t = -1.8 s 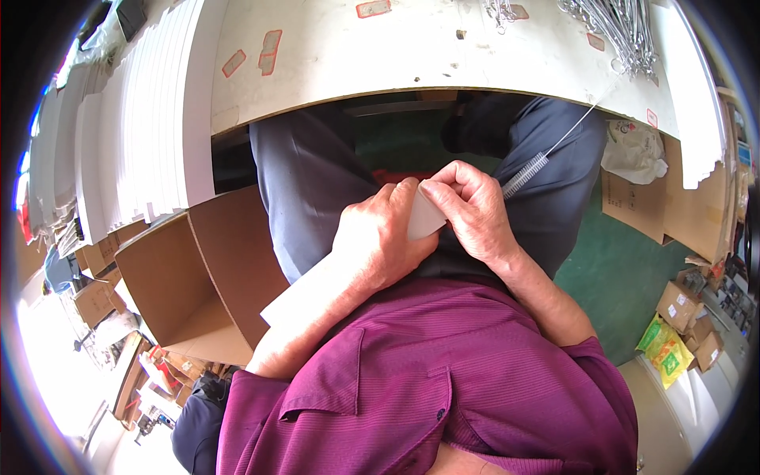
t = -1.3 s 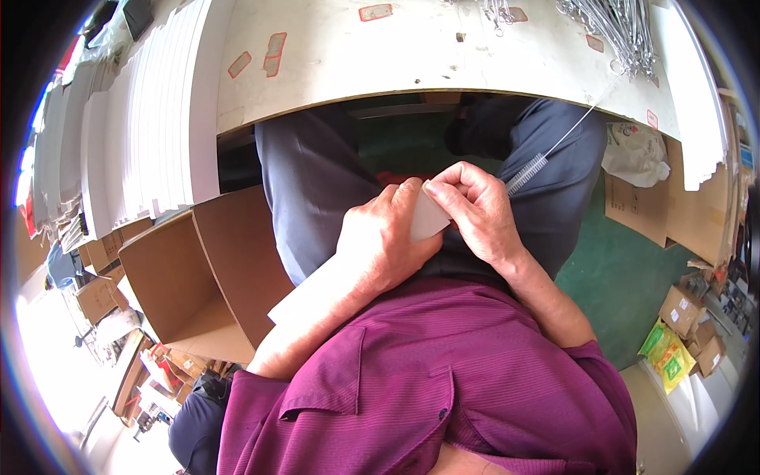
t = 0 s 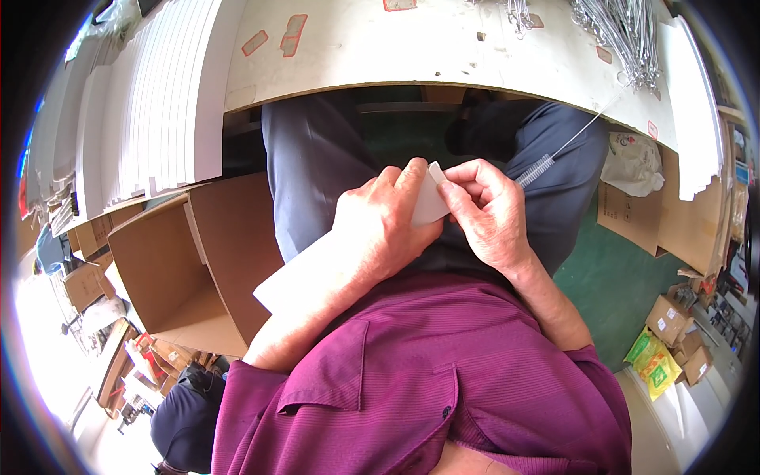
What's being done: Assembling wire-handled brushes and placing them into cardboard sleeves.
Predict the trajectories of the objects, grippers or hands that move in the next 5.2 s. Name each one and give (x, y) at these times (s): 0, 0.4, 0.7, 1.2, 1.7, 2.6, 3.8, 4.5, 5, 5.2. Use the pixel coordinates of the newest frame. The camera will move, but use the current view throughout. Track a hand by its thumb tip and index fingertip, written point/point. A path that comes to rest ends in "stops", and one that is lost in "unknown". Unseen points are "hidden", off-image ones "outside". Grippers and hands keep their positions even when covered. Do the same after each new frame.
long white cardboard box: (351, 243) (354, 245) (354, 246) (353, 246) (354, 246) (361, 252) (377, 253) stops
left hand: (427, 211)/(421, 164) (429, 213)/(418, 174) (429, 213)/(416, 176) (429, 220)/(415, 179) (418, 218)/(411, 176) (422, 226)/(414, 183) (423, 229)/(406, 181) (424, 225)/(411, 181) stops
right hand: (442, 187)/(444, 183) (445, 186)/(446, 185) (444, 186)/(444, 185) (444, 186)/(445, 185) (444, 184)/(447, 184) (437, 188)/(442, 196) (411, 226)/(421, 160) (415, 222)/(422, 160) (414, 224)/(419, 162) (412, 224)/(416, 162)

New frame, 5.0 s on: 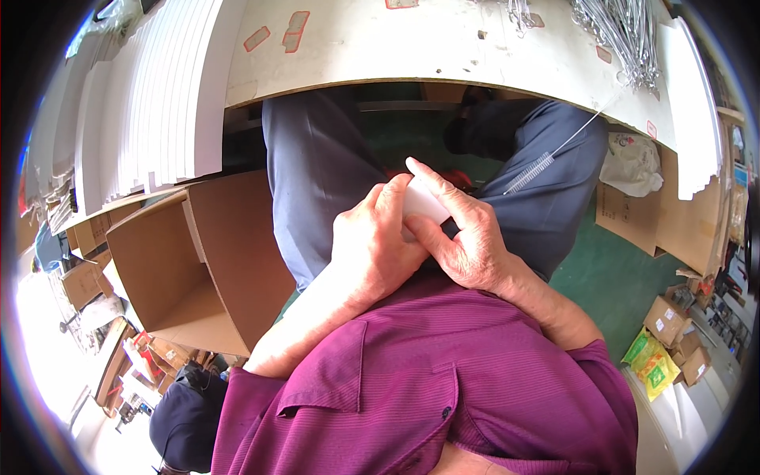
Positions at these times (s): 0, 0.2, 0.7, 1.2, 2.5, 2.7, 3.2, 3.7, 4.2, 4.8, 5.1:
long white cardboard box: (374, 249) (373, 248) (377, 247) (389, 231) (395, 216) (395, 216) (392, 191) (349, 147) (249, 72) (240, 62) (236, 64)
left hand: (420, 221)/(407, 178) (423, 221)/(405, 178) (421, 222)/(409, 178) (393, 253)/(377, 224) (399, 236)/(382, 219) (398, 233)/(383, 218) (393, 208)/(379, 195) (352, 153)/(335, 142) (250, 69)/(240, 65) (250, 29)/(231, 33) (238, 32)/(223, 17)
right hand: (412, 222)/(417, 159) (410, 222)/(414, 160) (417, 213)/(418, 159) (441, 186)/(443, 145) (450, 163)/(443, 138) (450, 162)/(442, 140) (457, 156)/(442, 145) (440, 166)/(428, 159) (435, 169)/(425, 165) stops

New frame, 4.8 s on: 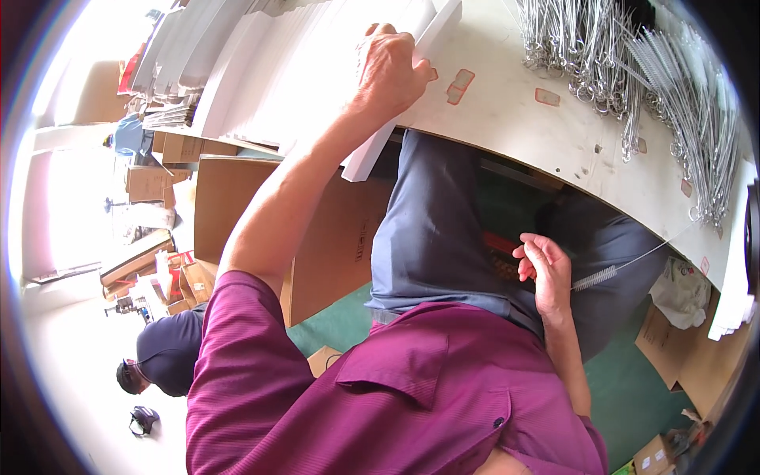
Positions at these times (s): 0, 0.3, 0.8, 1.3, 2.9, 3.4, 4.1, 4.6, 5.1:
long white cardboard box: (405, 85) (399, 84) (404, 83) (396, 49) (390, 76) stops
left hand: (424, 64)/(405, 57) (410, 58)/(400, 38) (405, 73)/(394, 49) (391, 64)/(366, 67) (540, 298)/(495, 141) unknown
right hand: (529, 241)/(521, 237) (526, 242)/(519, 238) (521, 241)/(516, 238) (518, 243)/(515, 238) (548, 147)/(549, 146) (542, 141)/(547, 143) stops

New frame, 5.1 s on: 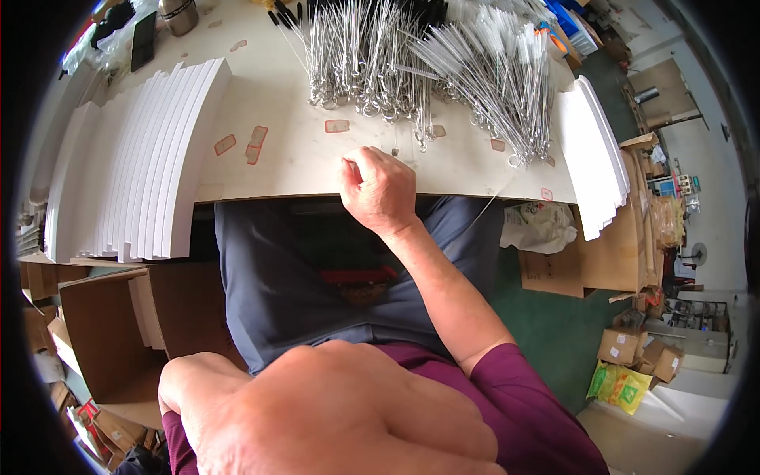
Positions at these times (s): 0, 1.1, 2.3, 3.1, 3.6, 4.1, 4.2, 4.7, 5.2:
right hand: (347, 162)/(353, 164) (350, 162)/(354, 160) (343, 163)/(352, 162) (348, 160)/(350, 158) (346, 162)/(347, 156) (346, 159)/(347, 155) (347, 162)/(351, 161) (338, 164)/(345, 167) (444, 168)/(447, 163)

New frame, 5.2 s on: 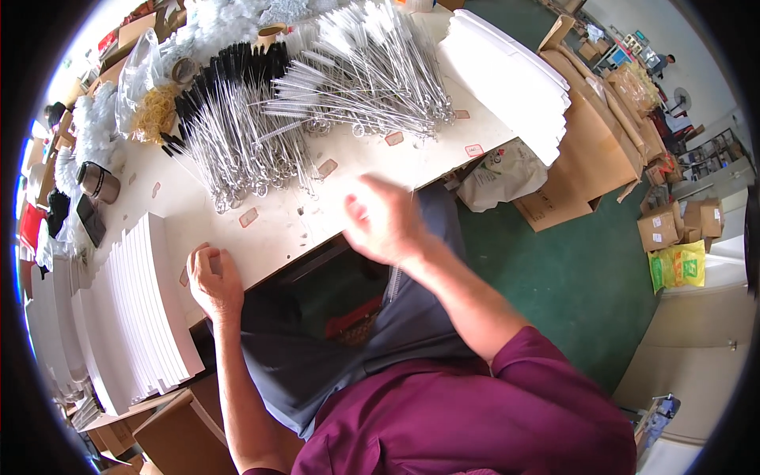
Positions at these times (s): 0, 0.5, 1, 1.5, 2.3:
right hand: (347, 201)/(347, 194) (395, 178)/(399, 172) (385, 153)/(394, 159) (527, 136)/(540, 114) (528, 150)/(541, 126)

